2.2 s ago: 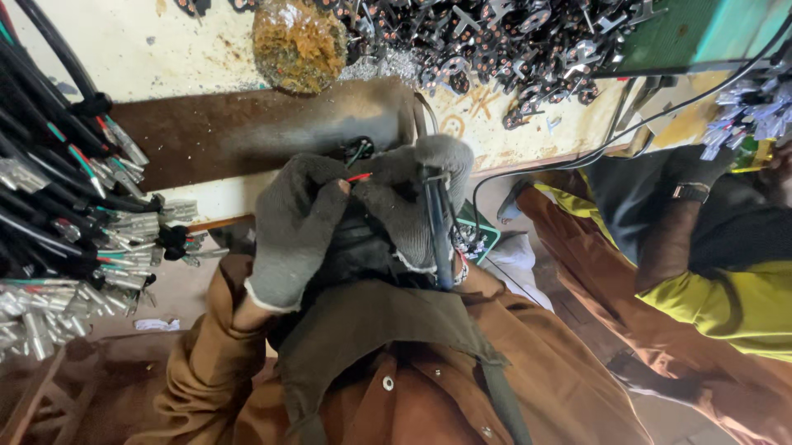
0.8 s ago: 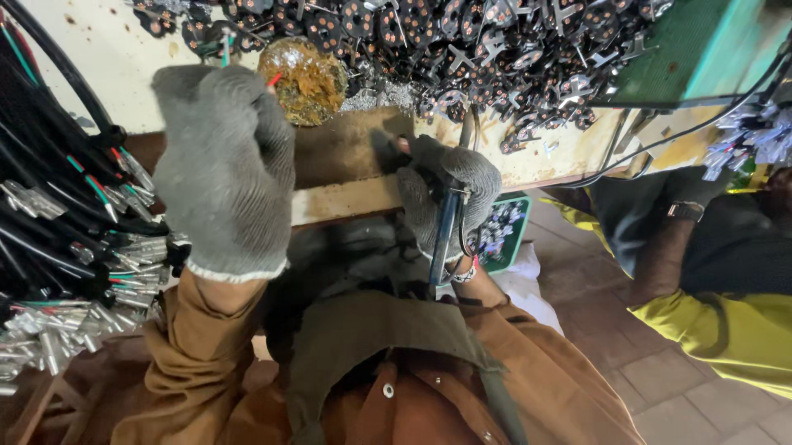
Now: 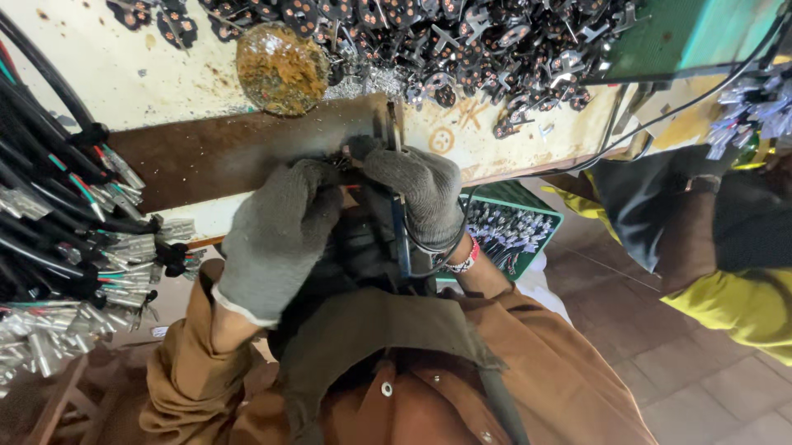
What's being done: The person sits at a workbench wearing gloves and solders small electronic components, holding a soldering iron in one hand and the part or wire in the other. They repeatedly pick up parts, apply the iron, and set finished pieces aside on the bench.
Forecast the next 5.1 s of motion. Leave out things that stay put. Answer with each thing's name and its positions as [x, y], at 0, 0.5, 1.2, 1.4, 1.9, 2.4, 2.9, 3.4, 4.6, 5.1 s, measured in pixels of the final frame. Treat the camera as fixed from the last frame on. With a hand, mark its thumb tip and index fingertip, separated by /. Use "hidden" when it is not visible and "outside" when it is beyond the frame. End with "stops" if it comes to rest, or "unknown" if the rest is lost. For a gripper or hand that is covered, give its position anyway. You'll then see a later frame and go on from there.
blue-handled soldering iron: [397, 198] [399, 198] [410, 194] [415, 223] [404, 226] [410, 220] [403, 223] [408, 217] [397, 114] [452, 194]
short red and green lead with black contact disc: [339, 171] [343, 161] [338, 156] [337, 156] [336, 161] [336, 156] [337, 159] [338, 156] [312, 157] [314, 155]
left hand: [338, 195]/[333, 185] [331, 183]/[329, 171] [337, 166]/[327, 155] [337, 164]/[328, 155] [341, 178]/[333, 169] [341, 183]/[336, 165] [338, 180]/[334, 169] [338, 186]/[335, 170] [314, 177]/[308, 167] [313, 176]/[307, 166]
right hand: [373, 183]/[376, 161] [377, 180]/[380, 159] [373, 196]/[381, 161] [391, 209]/[392, 184] [377, 221]/[380, 211] [384, 217]/[384, 196] [382, 215]/[383, 206] [380, 221]/[385, 196] [359, 89]/[381, 72] [401, 155]/[424, 143]

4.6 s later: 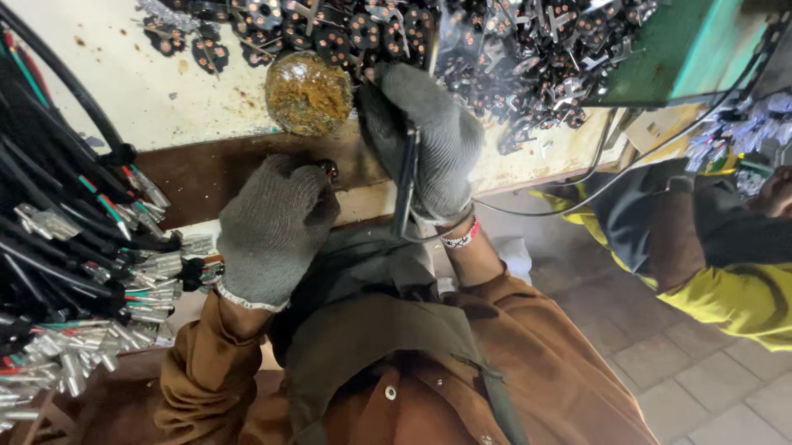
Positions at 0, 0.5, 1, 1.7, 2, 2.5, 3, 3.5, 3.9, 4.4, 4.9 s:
blue-handled soldering iron: [413, 133] [458, 207] [430, 193] [429, 192] [435, 204] [421, 201] [424, 202] [431, 231] [424, 203] [480, 241] [407, 209]
short red and green lead with black contact disc: [325, 172] [326, 169] [326, 170] [319, 158] [367, 215] [352, 218] [350, 214] [355, 212] [314, 165] [356, 183] [363, 165]
black contact disc with copper rivets: hidden [399, 150] [383, 152] [378, 177] [359, 187] [359, 187] [369, 174] [379, 161] [387, 151] stops
left hand: [326, 190]/[321, 181] [324, 189]/[319, 180] [326, 187]/[321, 181] [326, 189]/[314, 163] [371, 230]/[369, 189] [350, 233]/[353, 195] [366, 228]/[361, 200] [359, 225]/[344, 209] [308, 191]/[309, 166] [345, 198]/[350, 168] [338, 207]/[337, 176]
right hand: [376, 110]/[400, 95] [409, 169]/[432, 158] [379, 170]/[401, 156] [388, 177]/[408, 157] [375, 201]/[389, 180] [364, 217]/[375, 176] [368, 209]/[388, 182] [367, 215]/[372, 210] [404, 201]/[404, 189] [425, 220]/[423, 203] [381, 186]/[391, 176]

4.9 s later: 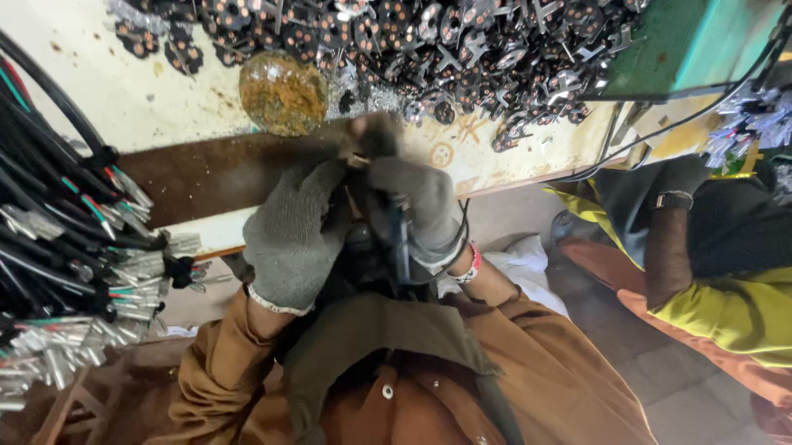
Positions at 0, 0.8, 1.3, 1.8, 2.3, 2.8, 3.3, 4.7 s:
blue-handled soldering iron: [397, 208] [455, 174] [447, 189] [493, 233] [425, 219] [422, 219] [407, 222] [436, 194]
short lead with red and green wires: hidden hidden hidden [334, 202] [345, 210] [339, 215] [314, 214] [265, 153]
left hand: [332, 206]/[329, 174] [273, 181]/[237, 146] [235, 230]/[199, 207] [325, 231]/[319, 222] [332, 230]/[324, 218] [321, 221]/[316, 207] [316, 226]/[313, 216] [273, 159]/[257, 161]
right hand: [371, 185]/[380, 175] [418, 167]/[434, 134] [426, 167]/[424, 167] [421, 188]/[422, 166] [356, 217]/[366, 194] [339, 219]/[353, 202] [341, 225]/[356, 199] [374, 176]/[393, 165]

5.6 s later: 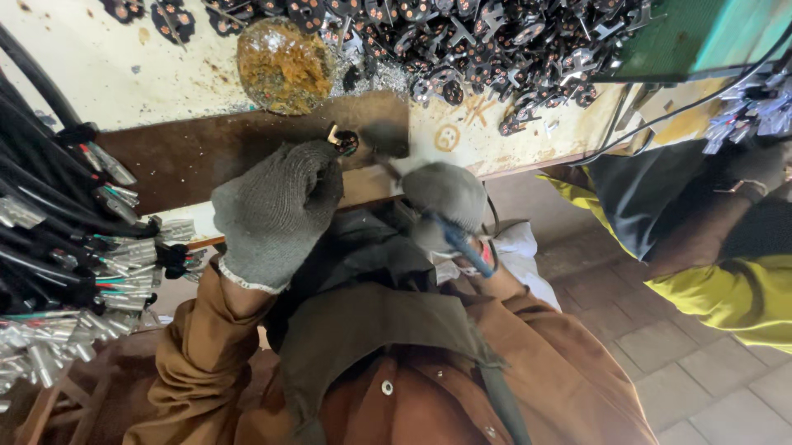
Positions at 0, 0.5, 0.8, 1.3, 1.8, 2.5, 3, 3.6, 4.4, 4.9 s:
blue-handled soldering iron: [436, 220] [416, 212] [412, 213] [410, 217] [421, 214] [405, 215] [472, 201] [421, 174] [415, 204] [430, 206]
black contact disc with copper rivets: [345, 142] [344, 143] [341, 142] [341, 143] [341, 144] [341, 146] [341, 148] [337, 150] [331, 152] [330, 156]
left hand: [327, 160]/[330, 154] [329, 161]/[332, 155] [330, 164]/[329, 155] [348, 167]/[336, 160] [341, 168]/[337, 154] [343, 174]/[333, 166] [333, 169]/[332, 161] [348, 189]/[331, 174] [328, 186]/[318, 167] [336, 209]/[342, 196]
right hand: [400, 190]/[403, 181] [392, 202]/[397, 186] [385, 211]/[390, 185] [381, 218]/[381, 194] [384, 205]/[386, 187] [382, 204]/[380, 191] [423, 184]/[428, 167] [387, 167]/[386, 158] [344, 195]/[362, 174] [348, 205]/[360, 189]

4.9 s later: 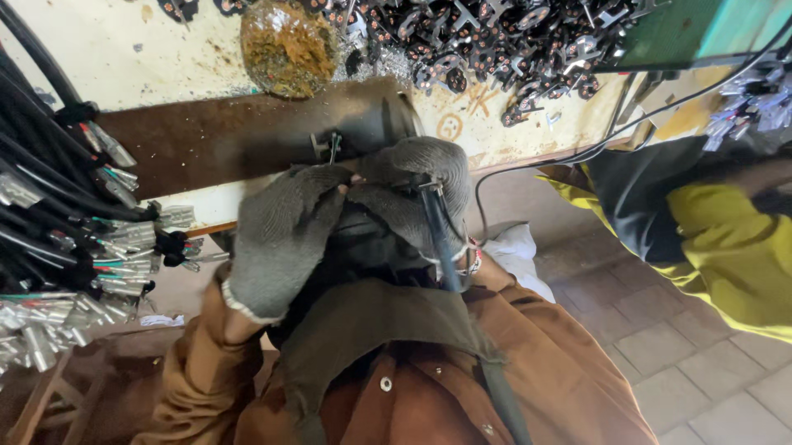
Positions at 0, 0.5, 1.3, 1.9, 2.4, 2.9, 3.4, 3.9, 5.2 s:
blue-handled soldering iron: [432, 198] [432, 185] [464, 187] [402, 187] [408, 184] [405, 186] [404, 183] [415, 212] [414, 215]
black contact disc with copper rivets: [332, 143] [323, 141] [144, 29] [343, 152] [345, 142] [346, 140] [345, 138] [342, 145] [343, 148]
short lead with red and green wires: [334, 167] [338, 178] [210, 103] [349, 197] [344, 158] [341, 154] [342, 150] [341, 154] hidden
left hand: [338, 199]/[343, 186] [338, 198]/[333, 192] [215, 111]/[213, 95] [340, 205]/[335, 194] [341, 172]/[338, 160] [333, 158]/[328, 148] [336, 160]/[328, 150] [335, 160]/[330, 154] [340, 173]/[336, 159]
right hand: [349, 195]/[361, 179] [354, 187]/[372, 164] [382, 171]/[398, 154] [364, 177]/[375, 155] [364, 179]/[388, 145] [373, 182]/[383, 148] [362, 179]/[382, 142] [383, 210]/[388, 188] [389, 218]/[389, 196]

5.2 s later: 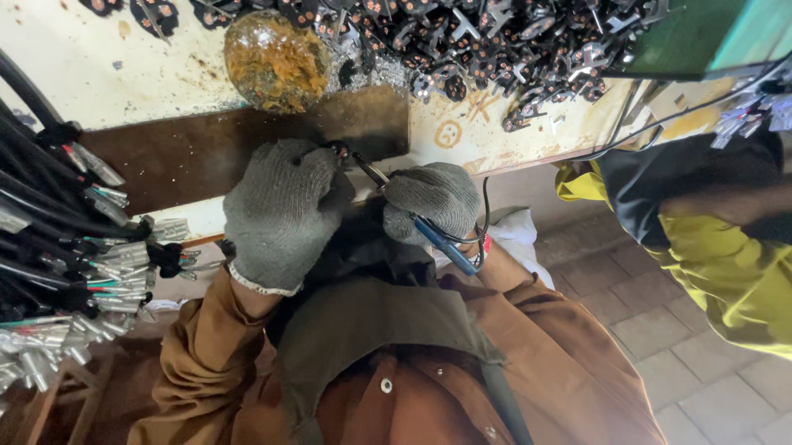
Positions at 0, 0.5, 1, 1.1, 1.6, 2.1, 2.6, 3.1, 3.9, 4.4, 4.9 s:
blue-handled soldering iron: [412, 215] [404, 221] [404, 219] [414, 223] [465, 186] [481, 158] [435, 179] [403, 184] [441, 203] [450, 226] [395, 200]
black contact disc with copper rivets: [338, 151] [337, 152] [338, 151] [338, 155] [337, 145] [302, 149] [299, 147] [298, 144] [302, 146] [338, 156] [338, 149]
black contact disc with copper rivets: hidden hidden hidden hidden hidden hidden hidden [368, 131] [368, 109] [368, 109] hidden
left hand: [335, 176]/[331, 163] [339, 182]/[332, 169] [339, 180]/[332, 164] [339, 181]/[333, 167] [334, 172]/[331, 154] [300, 170]/[296, 159] [298, 165]/[293, 157] [290, 164]/[289, 157] [298, 164]/[291, 157] [334, 176]/[328, 168] [354, 198]/[335, 174]
right hand: [386, 218]/[387, 196] [387, 214]/[382, 203] [384, 200]/[387, 206] [388, 197]/[389, 213] [439, 178]/[438, 183] [423, 114]/[438, 112] [411, 114]/[422, 93] [354, 148]/[396, 135] [368, 191]/[397, 153] [423, 208]/[427, 213] [379, 162]/[374, 151]

